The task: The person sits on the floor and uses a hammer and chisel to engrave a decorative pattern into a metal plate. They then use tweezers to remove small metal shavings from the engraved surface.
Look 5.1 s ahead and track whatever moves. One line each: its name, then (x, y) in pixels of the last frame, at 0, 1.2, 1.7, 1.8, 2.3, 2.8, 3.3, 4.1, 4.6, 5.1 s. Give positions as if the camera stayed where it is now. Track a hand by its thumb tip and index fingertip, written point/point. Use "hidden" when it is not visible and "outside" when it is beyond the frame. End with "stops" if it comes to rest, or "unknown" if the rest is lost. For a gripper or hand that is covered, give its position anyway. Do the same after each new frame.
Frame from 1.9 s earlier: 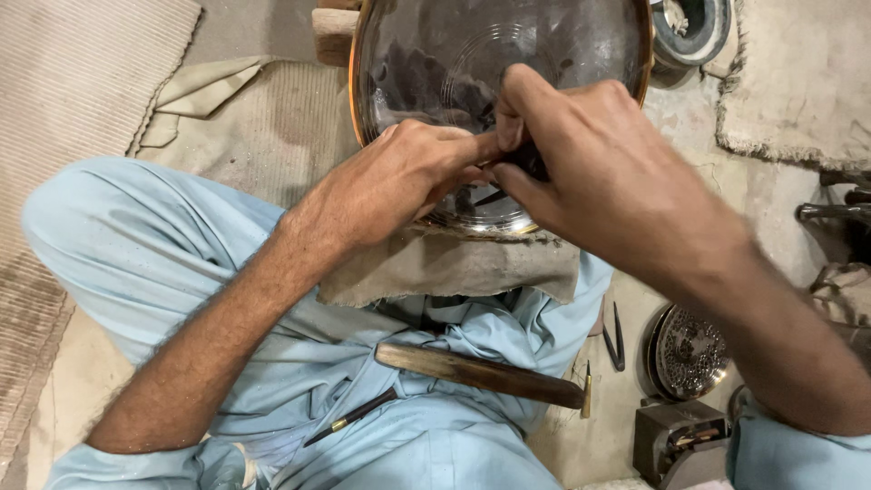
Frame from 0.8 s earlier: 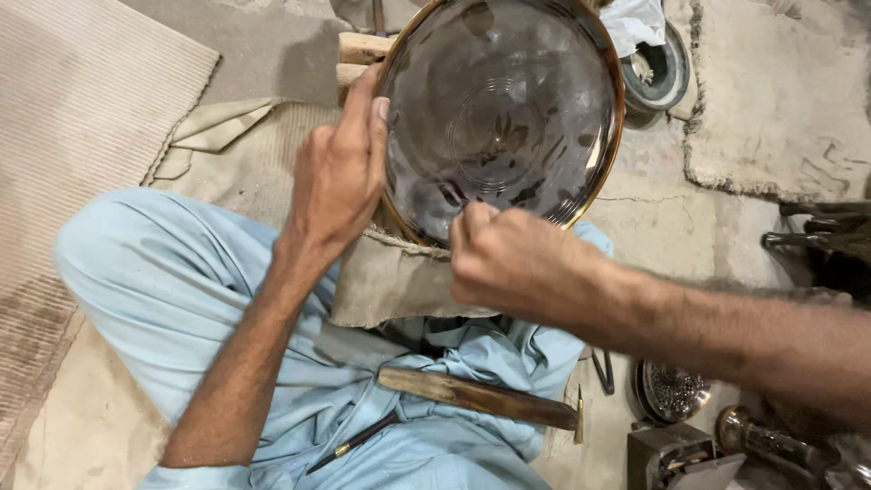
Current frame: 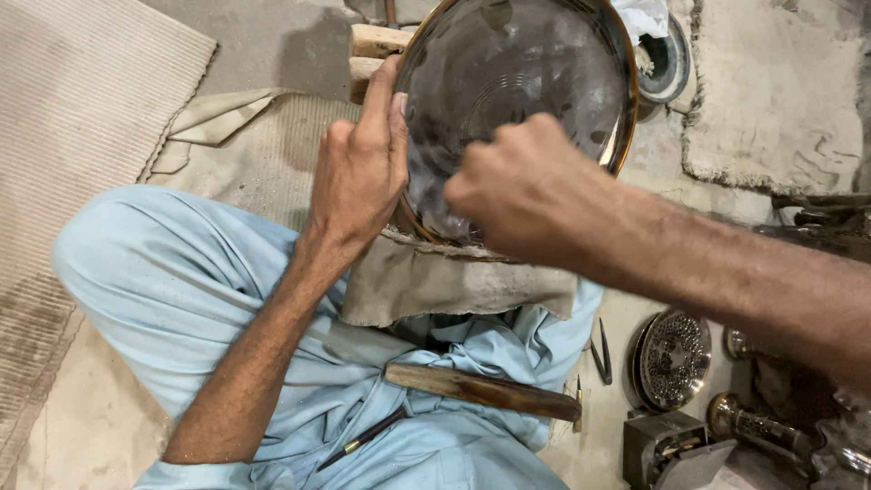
round dark metal plate with brass rim: (514, 118) (507, 117) (503, 123) (504, 124) (503, 128) (507, 117) (490, 123) stops
black tweezer-like metal dividers: hidden (477, 204) (505, 209) (520, 208) (603, 198) (639, 172) (650, 150) (504, 195) (492, 199) (490, 198)
left hand: (400, 106)/(388, 62) (404, 104)/(394, 59) (400, 106)/(390, 59) (399, 107)/(390, 60) (387, 95)/(384, 64) (382, 91)/(369, 74) (346, 157)/(329, 157) (468, 218)/(480, 189) (467, 213)/(480, 184) (461, 205)/(475, 174)
right hand: (491, 185)/(506, 202) (512, 225)/(522, 223) (497, 208)/(507, 219) (506, 201)/(516, 201) (552, 207)/(579, 175) (579, 198)/(621, 184) (605, 157)/(626, 134) (522, 221)/(504, 200) (524, 218)/(504, 197) (528, 221)/(500, 192)

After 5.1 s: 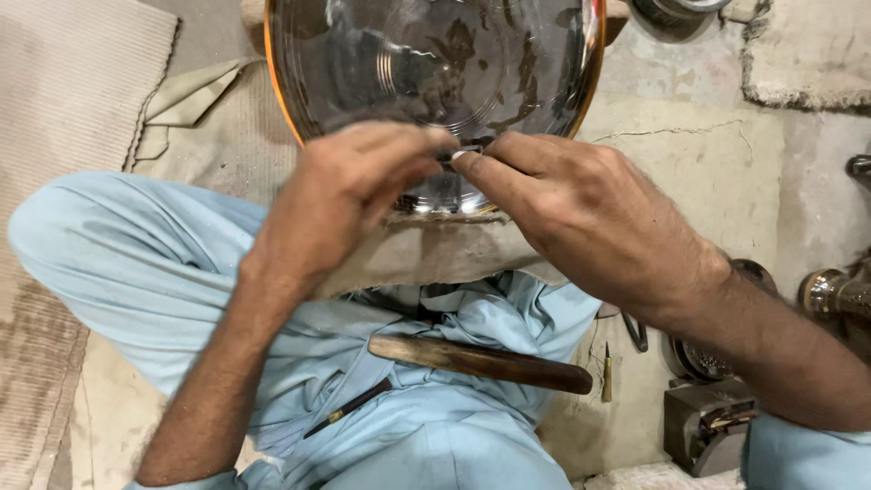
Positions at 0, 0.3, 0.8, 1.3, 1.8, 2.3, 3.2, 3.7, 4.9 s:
black tweezer-like metal dividers: (463, 155) (458, 159) (448, 156) (470, 163) (488, 158) (449, 165) (433, 164) (429, 167) hidden
left hand: (431, 168)/(442, 129) (382, 136)/(381, 103) (407, 166)/(417, 142) (439, 184)/(445, 154) (425, 179)/(450, 158) (325, 107)/(329, 76) (324, 124)/(325, 92) (411, 187)/(415, 150) (391, 179)/(377, 171)
right hand: (514, 178)/(473, 147) (510, 182)/(471, 149) (502, 192)/(458, 153) (504, 195)/(464, 155) (499, 190)/(471, 169) (470, 187)/(466, 157) (465, 185)/(453, 158) (491, 172)/(464, 158) (439, 159)/(406, 140)

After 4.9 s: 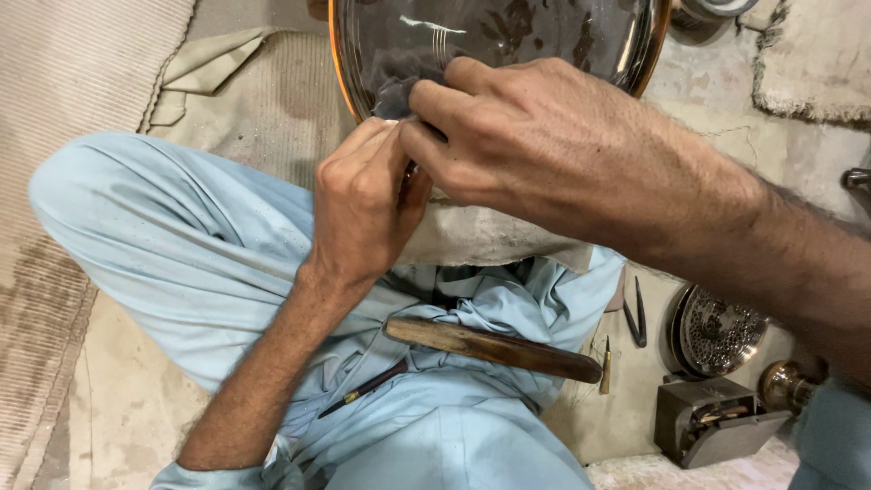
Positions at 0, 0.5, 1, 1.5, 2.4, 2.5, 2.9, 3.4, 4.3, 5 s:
round dark metal plate with brass rim: (499, 41) (499, 41) (499, 41) (513, 43) (510, 40) (508, 39) (506, 40) (508, 42) (507, 46) (504, 64)
left hand: (429, 157)/(419, 147) (431, 155)/(461, 127) (421, 169)/(427, 157) (355, 74)/(340, 15) (366, 80)/(345, 5) (366, 80)/(345, 7) (366, 77)/(344, 3) (366, 80)/(347, 6) (367, 83)/(346, 9) (360, 50)/(347, 17)
right hand: (488, 140)/(459, 117) (495, 146)/(505, 134) (390, 184)/(400, 107) (512, 198)/(484, 171) (459, 119)/(476, 139) (484, 109)/(487, 127) (494, 129)/(475, 100) (492, 172)/(493, 118) (494, 131)/(500, 131) (614, 187)/(648, 183)

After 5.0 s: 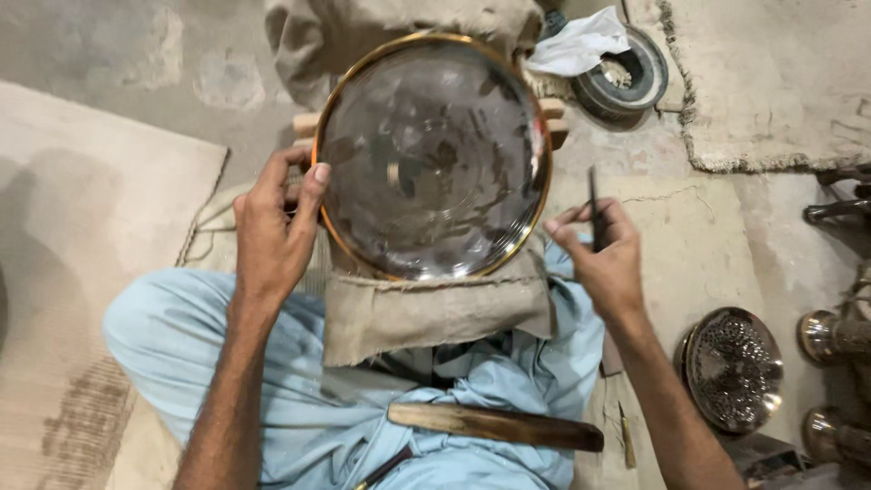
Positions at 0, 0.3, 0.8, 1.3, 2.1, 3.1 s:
black tweezer-like metal dividers: (596, 212) (582, 177) (589, 181) (603, 178) (464, 212) (447, 217)
left hand: (323, 167)/(314, 151) (337, 204)/(321, 212) (331, 192)/(330, 208) (354, 203)/(347, 193) (440, 229)/(449, 207) (417, 216)/(424, 196)
right hand: (545, 224)/(572, 216) (541, 197)/(570, 181) (550, 193)/(577, 186) (572, 198)/(567, 165) (492, 225)/(475, 209) (489, 222)/(460, 206)

